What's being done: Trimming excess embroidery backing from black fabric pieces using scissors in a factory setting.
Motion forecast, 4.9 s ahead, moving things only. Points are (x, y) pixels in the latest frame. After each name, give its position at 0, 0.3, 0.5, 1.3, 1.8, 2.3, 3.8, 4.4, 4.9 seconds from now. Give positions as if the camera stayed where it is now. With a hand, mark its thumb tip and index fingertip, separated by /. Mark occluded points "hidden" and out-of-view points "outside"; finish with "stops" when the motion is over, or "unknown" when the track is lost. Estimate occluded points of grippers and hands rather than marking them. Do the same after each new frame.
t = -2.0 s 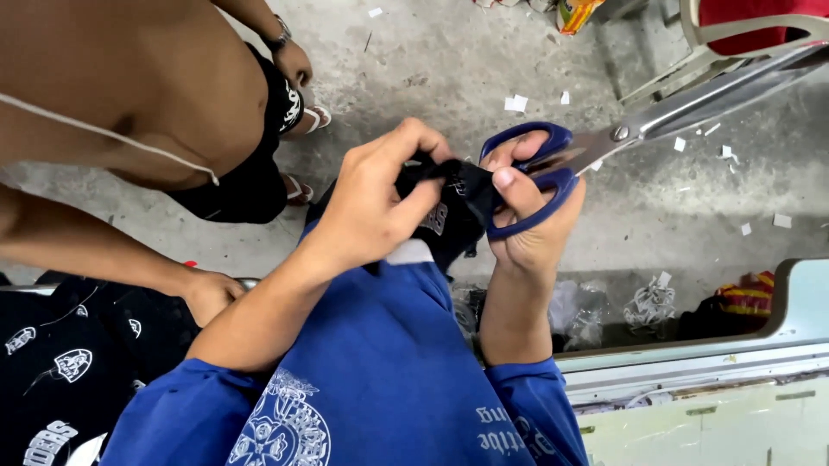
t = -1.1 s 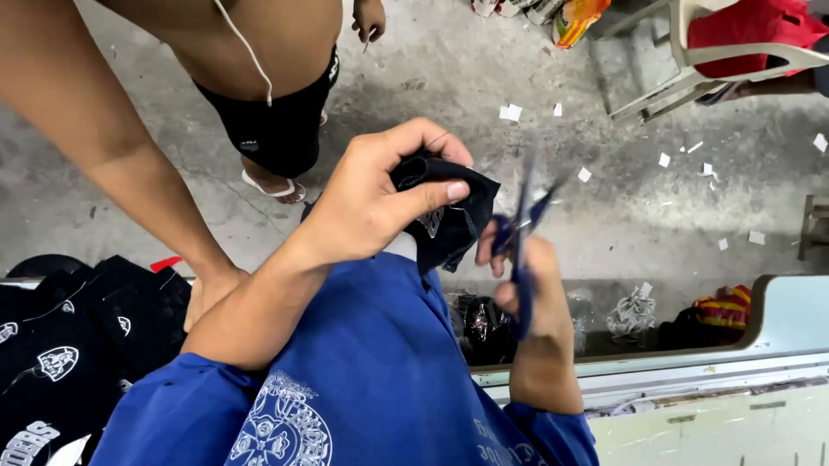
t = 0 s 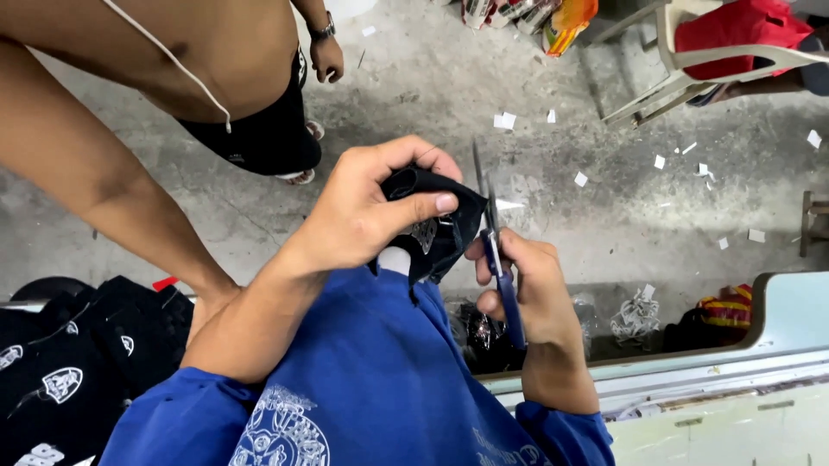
black embroidered fabric piece: (440, 230) (443, 229) (441, 229) (441, 228) (434, 226) (427, 225) (464, 172) (442, 117) (488, 128)
large blue-handled scissors: (495, 239) (491, 243) (493, 242) (494, 236) (496, 233) (501, 233) (566, 170) (601, 156) (517, 219)
left hand: (457, 199)/(452, 185) (455, 200)/(451, 185) (456, 200)/(454, 187) (457, 197)/(457, 186) (454, 196)/(454, 185) (448, 198)/(448, 185) (486, 158)/(474, 164) (493, 163)/(474, 164) (497, 163)/(453, 167)
right hand: (479, 297)/(471, 259) (468, 286)/(470, 263) (479, 278)/(467, 266) (493, 294)/(471, 260) (481, 275)/(488, 268) (480, 275)/(496, 273) (483, 194)/(493, 190) (503, 166)/(503, 171) (499, 272)/(482, 255)

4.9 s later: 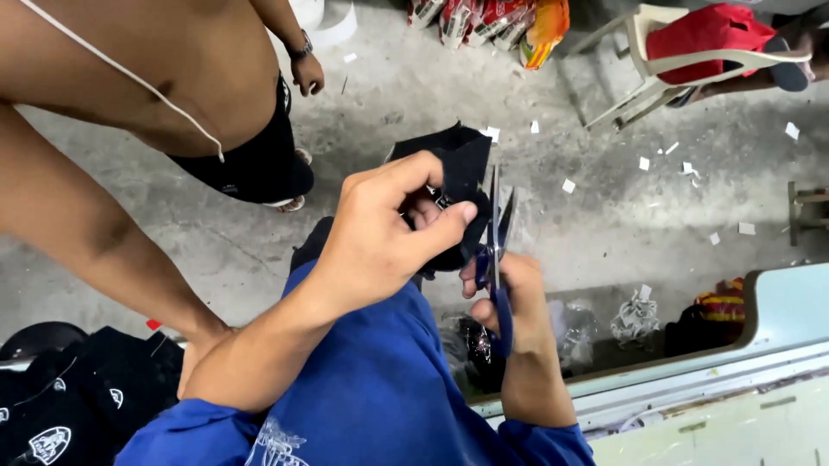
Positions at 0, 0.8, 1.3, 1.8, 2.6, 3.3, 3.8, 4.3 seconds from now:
black embroidered fabric piece: (456, 175) (455, 187) (451, 190) (454, 194) (449, 192) (436, 222) (446, 218) (291, 272)
large blue-handled scissors: (496, 252) (490, 260) (496, 252) (493, 253) (524, 236) (577, 230) (529, 221) (373, 214)
left hand: (468, 206)/(424, 214) (463, 215)/(427, 223) (459, 217)/(432, 226) (459, 209)/(431, 219) (457, 203)/(411, 212) (429, 214)/(419, 205) (444, 213)/(433, 158) (274, 280)/(271, 257)
right hand: (480, 310)/(466, 287) (459, 299)/(478, 275) (460, 288)/(498, 264) (466, 299)/(498, 284) (492, 287)/(493, 274) (506, 269)/(512, 244) (473, 263)/(484, 246) (383, 244)/(378, 232)

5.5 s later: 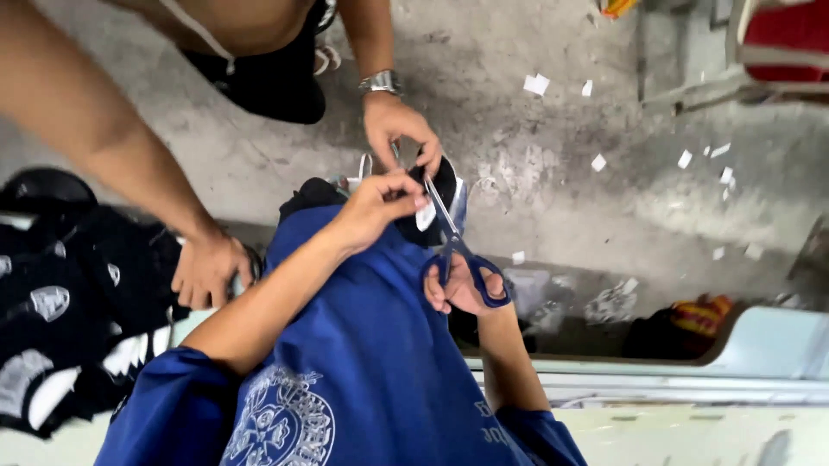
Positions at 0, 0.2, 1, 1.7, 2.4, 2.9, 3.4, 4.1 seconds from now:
black embroidered fabric piece: (431, 205) (397, 212) (376, 205) (305, 200) (366, 290) (395, 315) (386, 291) (371, 271)
large blue-handled scissors: (455, 239) (463, 222) (191, 284) (149, 354) (205, 390) stops
small red and blue thread snips: hidden hidden (394, 435) (394, 435) (417, 398) (485, 408) (489, 431) outside
left hand: (430, 209)/(428, 207) (404, 173)/(405, 184) (389, 188)/(388, 177) (301, 192)/(297, 187) (370, 282)/(369, 277) (399, 314)/(394, 303) (391, 292)/(383, 280) (373, 269)/(367, 260)
right hand: (504, 281)/(430, 269) (513, 263)/(450, 261) (227, 264)/(196, 258) (255, 291)/(237, 297) (404, 381)/(406, 403) (489, 368)/(483, 372) (474, 372)/(468, 375) (475, 454)/(468, 442)

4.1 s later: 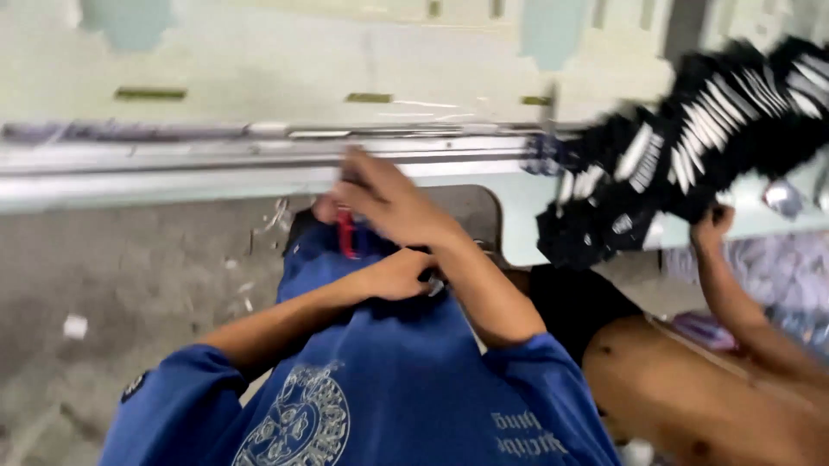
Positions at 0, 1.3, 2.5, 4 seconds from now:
black embroidered fabric piece: (431, 278) (521, 438) (508, 430) (496, 438)
small red and blue thread snips: (346, 233) outside (502, 457) outside
left hand: (437, 288)/(435, 284) (497, 425)/(510, 421) (493, 416)/(494, 413) (499, 424)/(504, 406)
right hand: (334, 198)/(334, 193) (495, 451)/(487, 447) (481, 422)/(482, 442) (480, 437)/(475, 447)

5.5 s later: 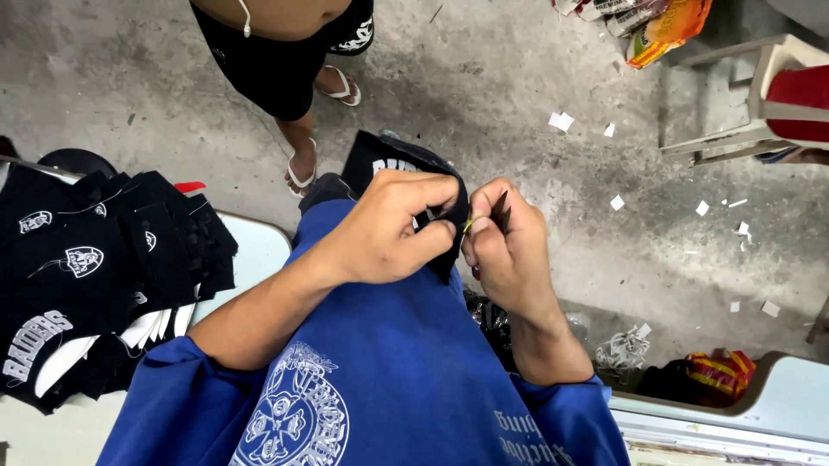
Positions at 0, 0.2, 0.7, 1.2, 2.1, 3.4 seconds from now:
black embroidered fabric piece: (421, 181) (433, 187) (436, 171) (442, 174) (451, 166) (446, 186)
small red and blue thread snips: (490, 246) (496, 237) (516, 247) (511, 226) (518, 226) (573, 222)
left hand: (449, 216)/(449, 225) (444, 219)/(449, 224) (447, 218)/(464, 220) (452, 215)/(468, 223) (459, 191)/(441, 223) (437, 189)/(427, 216)
right hand: (476, 217)/(473, 230) (478, 220)/(476, 232) (469, 220)/(480, 214) (483, 214)/(482, 220) (493, 205)/(492, 216) (540, 206)/(558, 206)

